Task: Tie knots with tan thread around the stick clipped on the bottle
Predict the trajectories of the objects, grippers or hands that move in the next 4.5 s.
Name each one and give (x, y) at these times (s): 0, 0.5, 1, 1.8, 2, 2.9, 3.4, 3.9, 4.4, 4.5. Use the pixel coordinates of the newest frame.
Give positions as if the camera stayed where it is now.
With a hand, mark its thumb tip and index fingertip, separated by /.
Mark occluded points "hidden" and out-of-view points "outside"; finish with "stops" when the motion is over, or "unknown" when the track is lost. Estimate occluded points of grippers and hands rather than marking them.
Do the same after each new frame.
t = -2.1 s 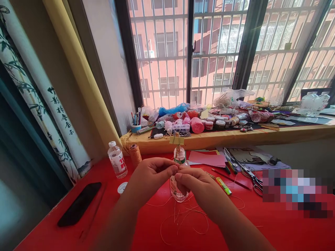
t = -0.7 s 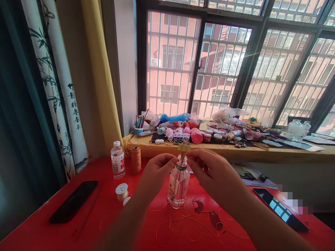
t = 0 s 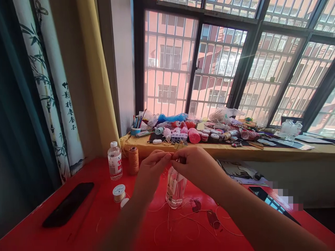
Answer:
tan thread: (172, 160) (175, 164) (177, 161) (177, 159) (176, 155) (179, 155) (176, 156) (176, 159) (183, 160) (182, 161)
left hand: (172, 155)/(174, 158) (180, 169)/(174, 158) (183, 176)/(177, 167) (182, 166)/(177, 167) (178, 160)/(175, 162) (181, 163)/(175, 168) (179, 160)/(174, 166) (181, 165)/(174, 172) (181, 161)/(179, 165) (180, 160)/(179, 164)
right hand: (173, 163)/(182, 170) (176, 158)/(179, 164) (177, 144)/(178, 150) (173, 123)/(176, 129) (176, 120)/(178, 123) (177, 117)/(179, 121) (168, 116)/(173, 120) (154, 121)/(158, 127) (198, 146)/(195, 146) (191, 158)/(191, 158)

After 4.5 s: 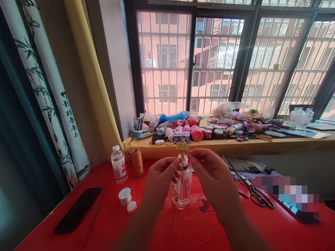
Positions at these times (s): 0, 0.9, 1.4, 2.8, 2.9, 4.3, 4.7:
tan thread: (183, 160) (187, 166) (187, 167) (188, 168) (188, 168) (191, 167) (191, 167)
left hand: (181, 160)/(181, 163) (186, 166)/(185, 164) (186, 166)/(184, 167) (189, 167)/(185, 163) (190, 170)/(185, 164) (190, 166)/(186, 166) (190, 168)/(187, 170)
right hand: (192, 157)/(192, 156) (188, 163)/(187, 170) (192, 168)/(190, 174) (191, 168)/(186, 169) (191, 169)/(186, 173) (198, 164)/(195, 168) (201, 160)/(196, 162)

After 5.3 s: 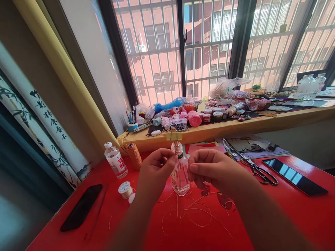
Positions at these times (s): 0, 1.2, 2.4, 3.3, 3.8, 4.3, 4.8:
tan thread: (181, 160) (181, 158) (180, 157) (179, 157) (180, 159) (184, 148) (183, 150)
left hand: (177, 155)/(176, 157) (181, 159)/(179, 159) (179, 155)/(180, 158) (185, 160)/(179, 160) (178, 156)/(177, 158) stops
right hand: (185, 167)/(190, 172) (182, 152)/(187, 151) (182, 157)/(175, 157) (185, 158)/(181, 161) (183, 164)/(186, 167) (241, 134)/(242, 145) (237, 131)/(232, 134)

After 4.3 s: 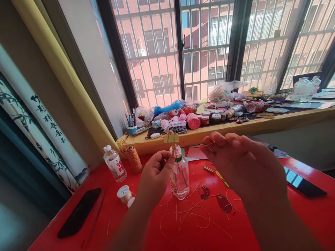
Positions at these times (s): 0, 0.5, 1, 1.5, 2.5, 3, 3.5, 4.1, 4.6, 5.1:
tan thread: (182, 151) (181, 153) (177, 156) (174, 155) (176, 155) (175, 163) (172, 160) (176, 162) (177, 161) (174, 165)
left hand: (175, 156)/(173, 158) (175, 158)/(174, 161) (172, 160)/(173, 165) (171, 165)/(175, 169) (176, 160)/(174, 167) (175, 160)/(177, 164) (174, 158)/(175, 162) (174, 160)/(173, 159) (176, 160)/(175, 159) (177, 159)/(175, 157)
right hand: (236, 137)/(237, 148) (232, 134)/(228, 138) (185, 152)/(197, 161) (177, 139)/(187, 150) (182, 139)/(193, 144) (205, 149)/(202, 148) (245, 170)/(247, 168) (179, 165)/(178, 165) (178, 157)/(183, 159) (174, 165)/(183, 165)

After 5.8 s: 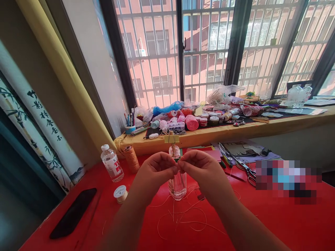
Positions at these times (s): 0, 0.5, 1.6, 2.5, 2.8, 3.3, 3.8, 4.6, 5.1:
tan thread: (177, 165) (177, 164) (181, 162) (179, 162) (180, 164) (186, 160) (178, 158) (173, 158) (175, 158)
left hand: (180, 168)/(174, 166) (181, 165)/(175, 164) (184, 164)/(178, 166) (180, 162)/(175, 163) (184, 167)/(178, 166) (181, 169)/(180, 169) (179, 165)/(178, 165) (173, 154)/(174, 157) (175, 157)/(174, 159)
right hand: (177, 161)/(182, 162) (174, 170)/(178, 166) (182, 159)/(187, 154) (181, 163)/(175, 159) (184, 163)/(182, 168) (192, 149)/(193, 154) (179, 144)/(181, 151) (179, 150)/(181, 155) (182, 146)/(184, 149)

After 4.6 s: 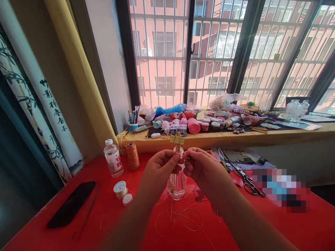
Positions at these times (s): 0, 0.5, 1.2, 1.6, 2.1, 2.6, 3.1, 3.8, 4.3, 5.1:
left hand: (181, 153)/(180, 157) (182, 157)/(180, 159) (180, 158)/(179, 158) (180, 155)/(177, 160) (180, 157)/(175, 161) (182, 159)/(177, 165) (184, 159)/(180, 161) (183, 158)/(179, 161) (181, 160)/(175, 166) (168, 150)/(167, 152)
right hand: (188, 150)/(189, 155) (191, 147)/(191, 150) (192, 147)/(192, 149) (192, 144)/(191, 147) (189, 141)/(192, 145) (191, 140)/(196, 144) (192, 141)/(191, 143) (184, 158)/(180, 159) (184, 158)/(179, 159) (191, 152)/(187, 152)

